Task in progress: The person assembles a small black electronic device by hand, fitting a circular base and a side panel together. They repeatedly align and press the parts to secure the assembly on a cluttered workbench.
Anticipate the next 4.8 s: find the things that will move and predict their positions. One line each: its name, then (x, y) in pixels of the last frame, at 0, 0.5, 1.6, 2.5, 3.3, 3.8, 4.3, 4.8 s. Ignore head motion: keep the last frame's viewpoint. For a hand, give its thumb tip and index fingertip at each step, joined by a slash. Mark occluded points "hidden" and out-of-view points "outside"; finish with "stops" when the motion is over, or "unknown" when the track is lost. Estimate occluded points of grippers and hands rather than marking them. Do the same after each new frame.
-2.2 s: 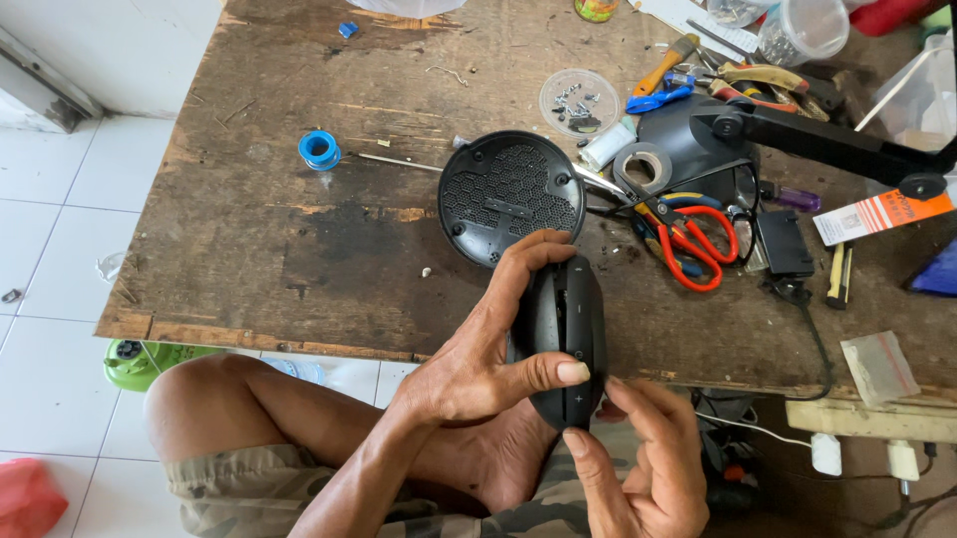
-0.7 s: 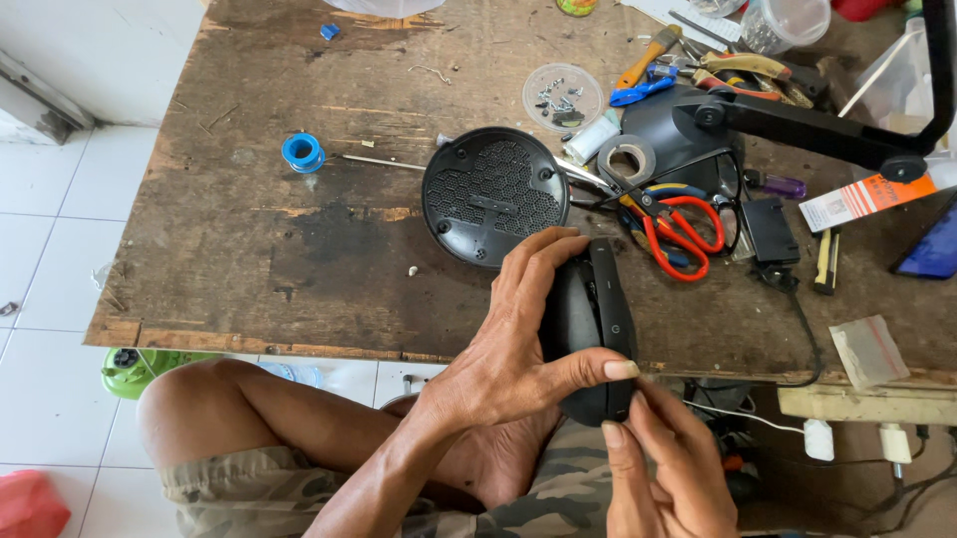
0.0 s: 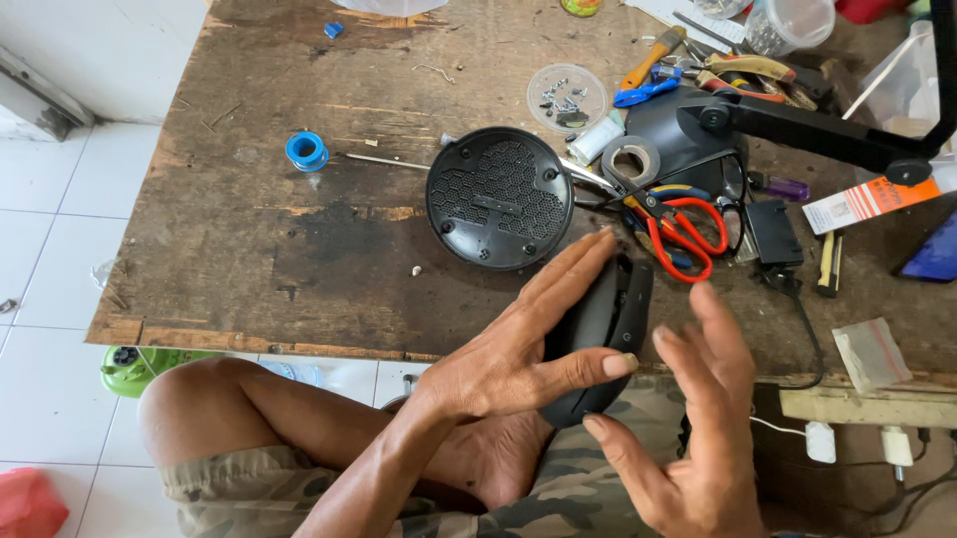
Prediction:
round black speaker body: (594, 335) (581, 327) (607, 329) (609, 326) (624, 332) (631, 322) stops
black button strip side panel: (628, 329) (587, 342) (625, 322) (646, 303) (650, 321) (662, 296) (747, 333) (752, 346)
left hand: (615, 369)/(608, 241) (523, 338)/(537, 286) (595, 382)/(579, 349) (594, 359)/(562, 323) (612, 363)/(577, 312) (614, 354)/(583, 303) stops
right hand: (595, 421)/(662, 336) (565, 363)/(580, 298) (657, 341)/(654, 306) (677, 334)/(690, 297) (690, 334)/(670, 301) (693, 308)/(675, 279) (747, 298)/(723, 280) (755, 314)/(727, 298)

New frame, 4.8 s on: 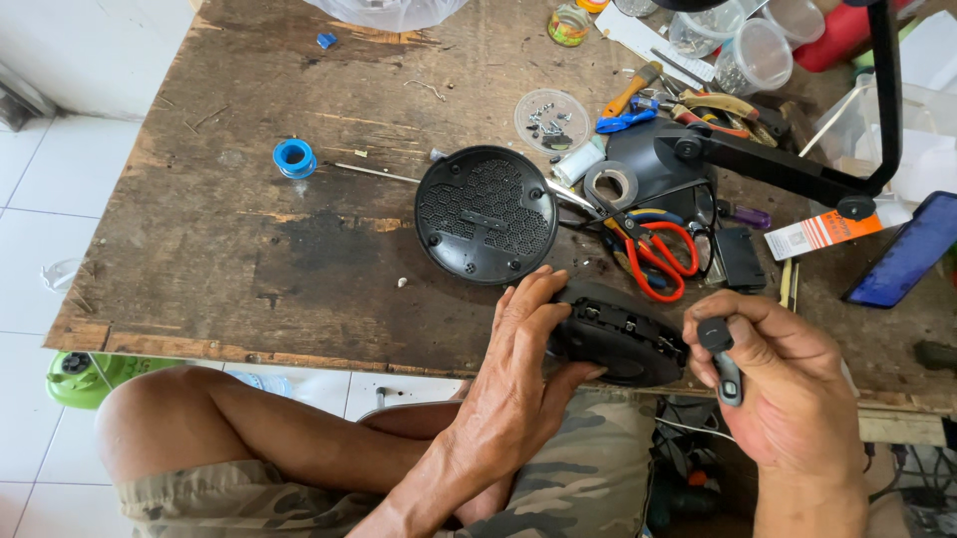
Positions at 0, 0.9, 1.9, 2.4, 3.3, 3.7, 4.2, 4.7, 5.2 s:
black button strip side panel: (724, 360) (660, 336) (637, 332) (630, 332) (625, 361) (623, 373) (631, 375) (628, 373) (613, 379)
left hand: (594, 365)/(567, 312) (601, 374)/(577, 323) (601, 373)/(584, 324) (603, 374)/(583, 326) (608, 394)/(582, 328) (600, 382)/(598, 329) (604, 364)/(606, 326) (599, 356)/(601, 325) (587, 348)/(586, 325)
right hand: (727, 330)/(702, 315) (693, 352)/(687, 320) (661, 356)/(644, 319) (655, 346)/(634, 322) (650, 373)/(632, 345) (639, 387)/(636, 373) (658, 402)/(667, 372) (659, 397)/(660, 363) (653, 412)/(652, 370)

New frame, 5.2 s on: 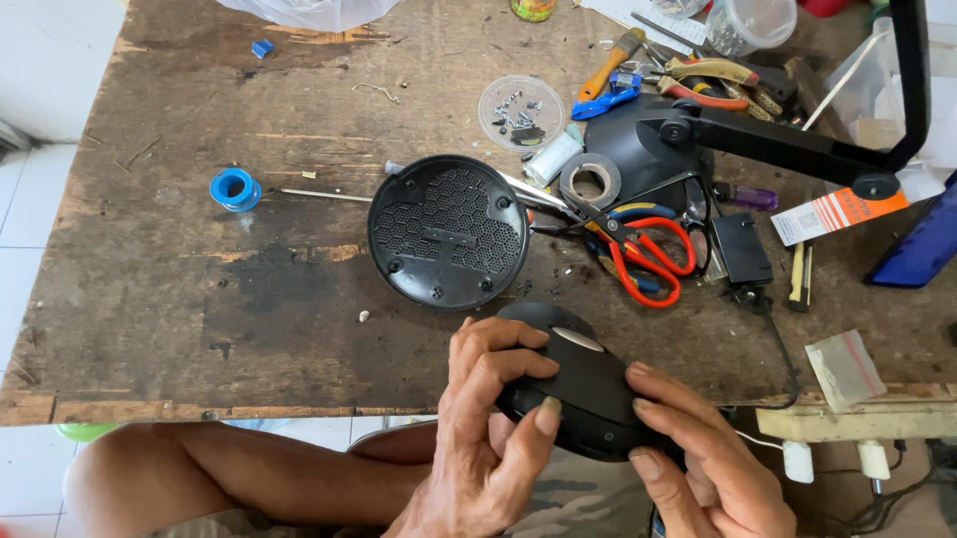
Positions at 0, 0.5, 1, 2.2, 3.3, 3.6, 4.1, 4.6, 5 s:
round black speaker body: (576, 380) (557, 372) (553, 370) (549, 368) (539, 365) (538, 364) (538, 366) (547, 365) (552, 366)
black button strip side panel: (589, 429) (587, 430) (586, 421) (605, 427) (574, 412) (570, 410) (573, 403) (581, 390) (566, 388)
left hand: (547, 410)/(551, 374) (572, 438)/(577, 408) (569, 415)/(562, 393) (586, 426)/(595, 411) (565, 416)/(553, 398) (555, 409)/(549, 398) (564, 408)/(557, 392) (571, 410)/(569, 375) (578, 414)/(584, 376)
right hand: (641, 454)/(638, 406) (618, 454)/(617, 438) (615, 438)/(610, 416) (624, 450)/(632, 420) (598, 431)/(606, 416) (607, 434)/(612, 395) (564, 434)/(588, 365) (561, 427)/(582, 343) (584, 427)/(602, 350)

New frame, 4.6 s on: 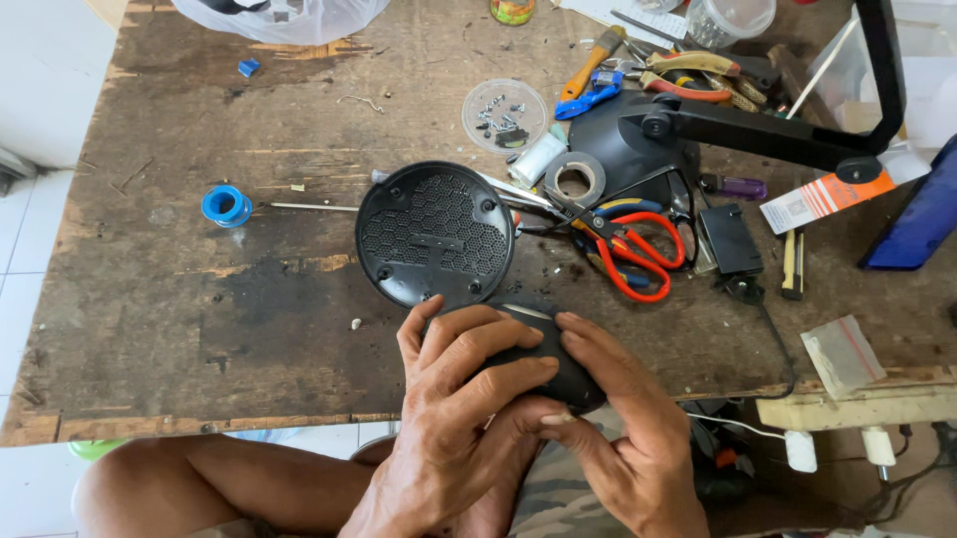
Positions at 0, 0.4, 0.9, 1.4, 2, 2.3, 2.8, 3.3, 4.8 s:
round black speaker body: (531, 363) (535, 363) (533, 353) (544, 340) (550, 338) (545, 338) (548, 338) (551, 342) (547, 357)
black button strip side panel: (565, 386) (550, 384) (539, 369) (559, 343) (562, 330) (555, 326) (564, 332) (562, 340) (550, 343)
left hand: (554, 405)/(551, 371) (562, 409)/(566, 372) (515, 394)/(534, 339) (559, 383)/(564, 320) (565, 373)/(583, 325) (565, 372)/(585, 326) (564, 374)/(584, 328) (550, 371)/(574, 330) (525, 371)/(530, 316)
right hand: (548, 423)/(567, 340) (570, 422)/(586, 345) (585, 410)/(585, 366) (607, 379)/(605, 350) (588, 390)/(608, 322) (589, 384)/(608, 319) (596, 377)/(602, 324) (567, 396)/(590, 312) (547, 393)/(576, 333)

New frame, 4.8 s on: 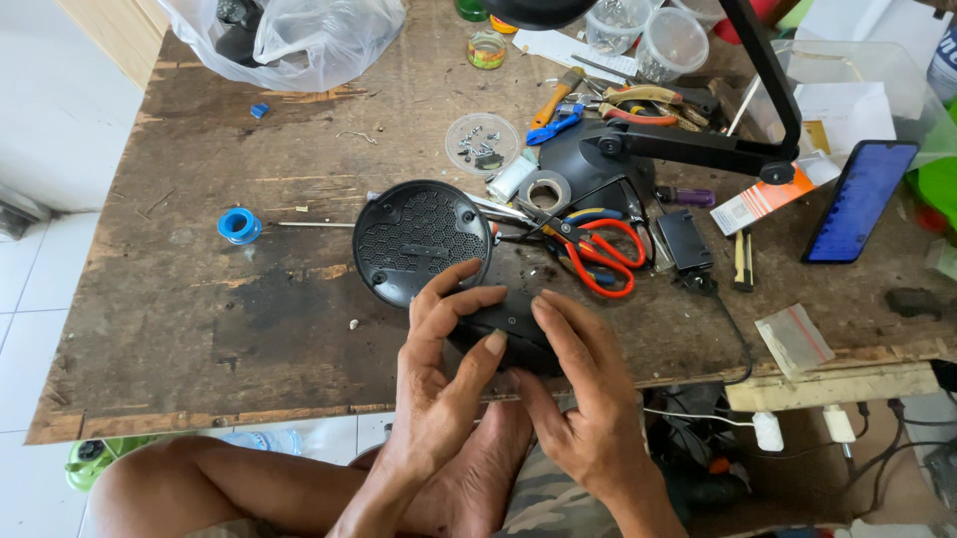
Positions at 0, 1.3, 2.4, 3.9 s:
black button strip side panel: (517, 320) (497, 309) stops
left hand: (496, 341)/(499, 297) (495, 336)/(475, 258) (487, 329)/(479, 260) (483, 331)/(482, 253)
right hand: (519, 367)/(539, 309) (524, 357)/(530, 309) (519, 350)/(519, 302) (519, 360)/(506, 315)

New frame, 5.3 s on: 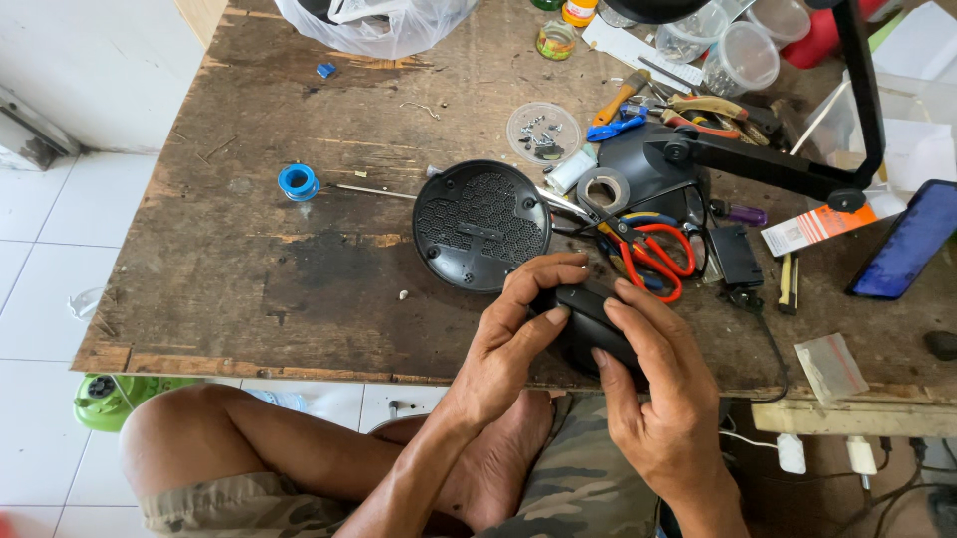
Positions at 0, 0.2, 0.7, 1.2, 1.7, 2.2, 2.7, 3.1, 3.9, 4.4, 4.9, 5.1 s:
round black speaker body: (589, 332) (589, 332) (573, 330) (590, 338) (589, 337) (586, 334) (589, 336) (593, 335) (605, 333) (609, 333) (617, 337) (626, 337)
black button strip side panel: (595, 306) (595, 307) (585, 304) (593, 308) (589, 307) (587, 303) (586, 303) (597, 304) (611, 313) (613, 307) (632, 317) (641, 317)
left hand: (561, 313)/(583, 278) (561, 310)/(583, 279) (552, 321)/(572, 285) (569, 315)/(596, 287) (567, 314)/(597, 287) (566, 318)/(582, 275) (567, 321)/(582, 282) (571, 324)/(595, 280) (586, 335)/(599, 283) (591, 325)/(603, 278) (608, 345)/(598, 302) (616, 350)/(616, 317)
right hand: (605, 350)/(613, 307) (603, 350)/(612, 306) (580, 350)/(575, 306) (590, 353)/(593, 307) (583, 356)/(592, 300) (581, 355)/(589, 300) (580, 351)/(586, 296) (577, 358)/(587, 307) (592, 355)/(610, 305) (598, 353)/(606, 299) (611, 353)/(641, 310) (616, 351)/(642, 304)

